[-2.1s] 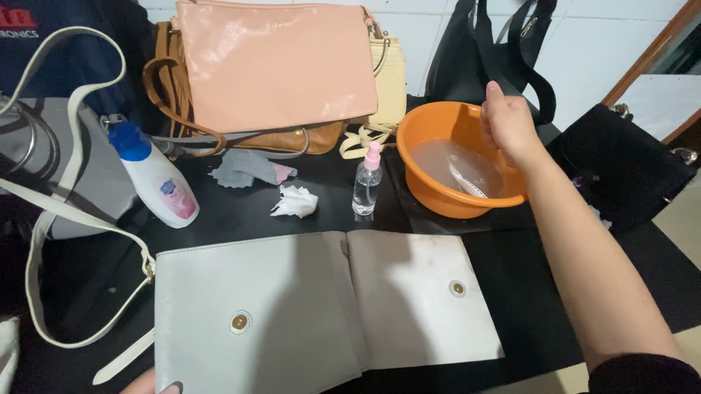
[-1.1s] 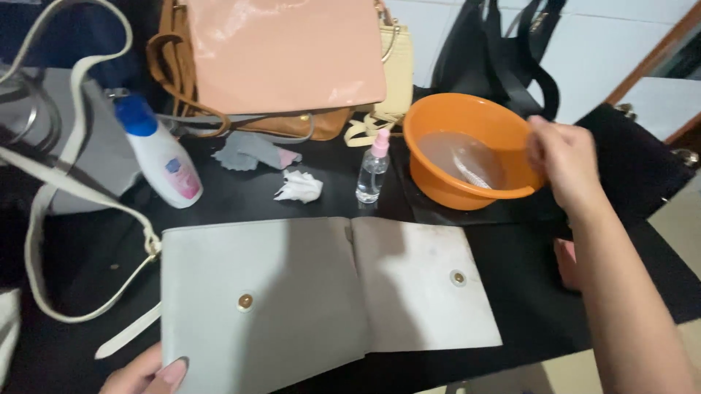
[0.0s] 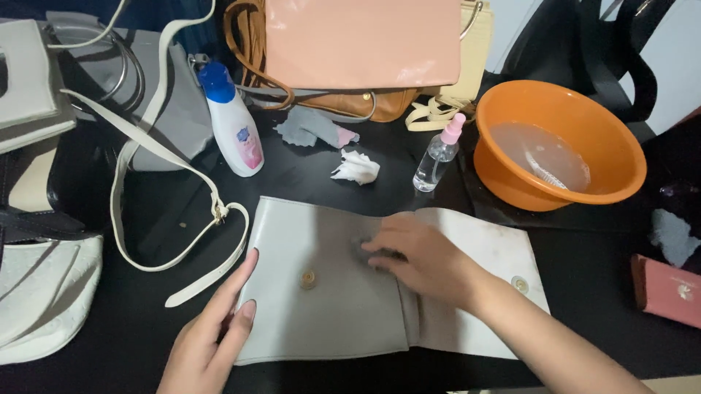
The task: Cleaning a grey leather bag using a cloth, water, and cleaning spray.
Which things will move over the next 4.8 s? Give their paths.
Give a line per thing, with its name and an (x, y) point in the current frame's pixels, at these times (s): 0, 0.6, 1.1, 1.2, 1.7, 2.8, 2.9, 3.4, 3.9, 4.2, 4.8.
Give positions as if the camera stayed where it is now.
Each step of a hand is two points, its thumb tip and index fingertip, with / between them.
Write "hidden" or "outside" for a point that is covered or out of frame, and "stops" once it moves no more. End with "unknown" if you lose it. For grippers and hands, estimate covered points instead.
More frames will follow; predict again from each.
light grey leather flap bag: (372, 287) (378, 287) (377, 290) (378, 293) (379, 294) (379, 288) (381, 290) stops
blue-grey cleaning cloth: (366, 250) (360, 236) (356, 225) (357, 231) (336, 274) (349, 228) (346, 229) (362, 255) (339, 223) (288, 205) (305, 220)
left hand: (249, 310)/(251, 253) (248, 312)/(251, 257) (248, 310)/(241, 256) (247, 310)/(247, 257) (249, 312)/(254, 260) (256, 307)/(248, 252) (281, 295)/(287, 246) (370, 263)/(368, 227) (324, 255)/(339, 248) (268, 244)/(281, 241) (273, 257)/(305, 237)
right hand: (372, 265)/(363, 254) (388, 392)/(371, 386) (361, 232)/(350, 217) (362, 239)/(353, 227) (349, 296)/(338, 291) (356, 256)/(339, 238) (370, 240)/(355, 238) (366, 255)/(368, 237) (377, 238)/(363, 232) (354, 281)/(353, 238) (346, 308)/(327, 218)

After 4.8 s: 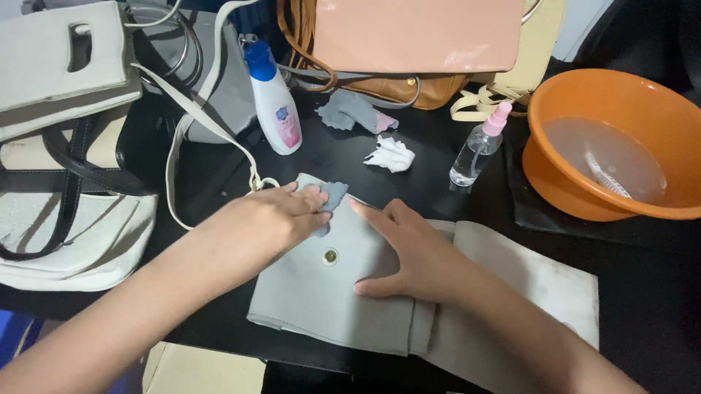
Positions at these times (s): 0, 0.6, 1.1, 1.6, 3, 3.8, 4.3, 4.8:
blue-grey cleaning cloth: (326, 200) (270, 306) (294, 209) (261, 321) (355, 239) (291, 163) (292, 250) (176, 308)
left hand: (293, 232)/(325, 216) (239, 333)/(275, 320) (276, 244)/(296, 225) (235, 339)/(269, 322) (327, 276)/(359, 265) (268, 181)/(280, 183) (261, 304)/(282, 259) (143, 261)/(191, 241)
right hand: (354, 290)/(349, 201) (356, 288)/(350, 201) (356, 288)/(351, 200) (355, 289)/(349, 200) (361, 294)/(363, 186) (353, 307)/(347, 204) stops

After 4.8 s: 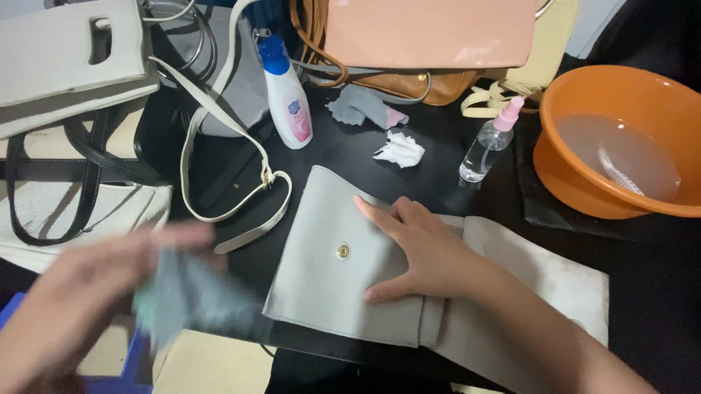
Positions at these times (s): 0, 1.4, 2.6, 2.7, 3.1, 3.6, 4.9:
blue-grey cleaning cloth: (192, 298) (210, 379) (194, 339) (220, 270) (320, 204) (353, 282) (336, 181)
left hand: (161, 251)/(207, 233) (179, 348)/(235, 311) (174, 301)/(230, 270) (178, 258)/(211, 213) (309, 257)/(324, 191) (338, 349)/(375, 295) (382, 222)/(348, 169)
right hand: (364, 298)/(356, 199) (365, 296)/(357, 199) (367, 294)/(358, 199) (369, 286)/(360, 199) (441, 166)/(413, 154) (484, 151)/(420, 147) (549, 128)/(436, 127)

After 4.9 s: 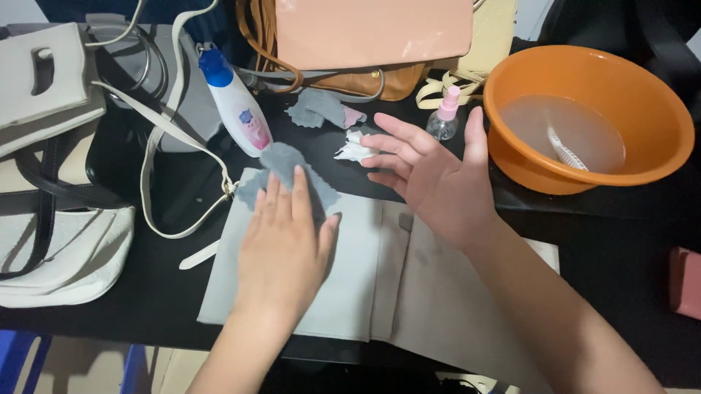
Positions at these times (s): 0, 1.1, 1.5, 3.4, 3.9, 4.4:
blue-grey cleaning cloth: (287, 183) (250, 223) (284, 221) (393, 341) (250, 217) (338, 220)
left hand: (337, 218)/(298, 171) (333, 283)/(281, 225) (374, 295)/(317, 230) (362, 323)/(404, 316) (348, 285)/(288, 217) (386, 271)/(378, 228)
right hand: (472, 112)/(374, 121) (462, 119)/(369, 134) (456, 121)/(365, 138) (447, 120)/(356, 138) (455, 119)/(362, 135) (404, 255)/(391, 201)

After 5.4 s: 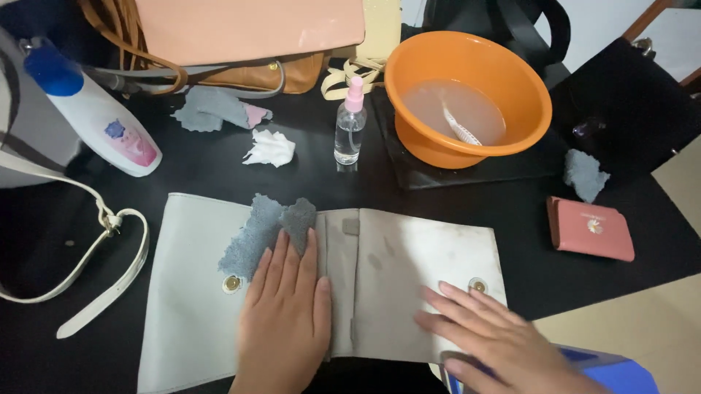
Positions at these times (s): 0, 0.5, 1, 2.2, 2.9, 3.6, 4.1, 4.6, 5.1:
light grey leather flap bag: (313, 287) (292, 284) (288, 279) (290, 269) (301, 267) (303, 274) (296, 270) stops
blue-grey cleaning cloth: (266, 232) (245, 232) (259, 229) (175, 292) (225, 198) (290, 288) (168, 304) (193, 200) (294, 244)
left hand: (325, 282)/(311, 233) (306, 278)/(290, 231) (321, 285)/(308, 233) (261, 353)/(192, 292) (308, 242)/(243, 184) (330, 385)/(316, 306) (253, 357)/(186, 300) (286, 234)/(206, 185) (364, 329)/(332, 255)
right hand: (441, 360)/(413, 315) (344, 267)/(340, 224) (339, 267)/(336, 221) (345, 273)/(343, 221) stops

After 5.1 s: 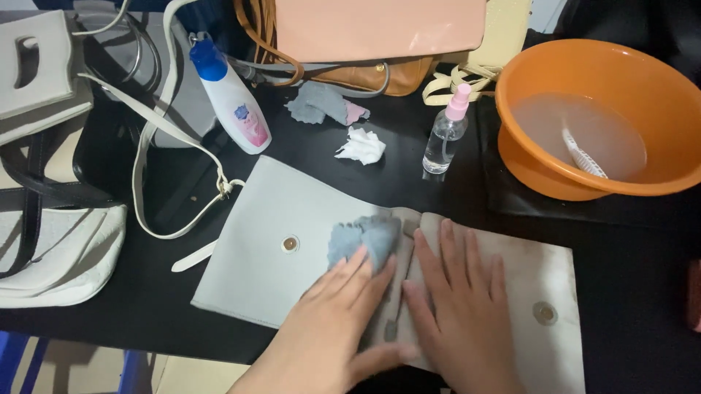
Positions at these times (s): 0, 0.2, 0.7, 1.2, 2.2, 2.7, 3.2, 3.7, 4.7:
blue-grey cleaning cloth: (363, 243) (348, 273) (236, 247) (268, 180) (349, 284) (238, 287) (150, 280) (202, 271) (241, 166)
left hand: (415, 347)/(397, 262) (377, 387)/(377, 307) (293, 330)/(240, 257) (346, 234)/(285, 182) (359, 379)/(370, 327) outside/(217, 285) (168, 269)/(142, 267) (102, 228)/(221, 221) (163, 153)/(243, 151)
right hand: (408, 288)/(418, 234) (407, 288)/(419, 233) (408, 288)/(419, 234) (408, 287)/(417, 233) (408, 291)/(420, 236) (410, 290)/(421, 234) (409, 286)/(418, 233) (409, 284)/(414, 232) (404, 287)/(398, 244)

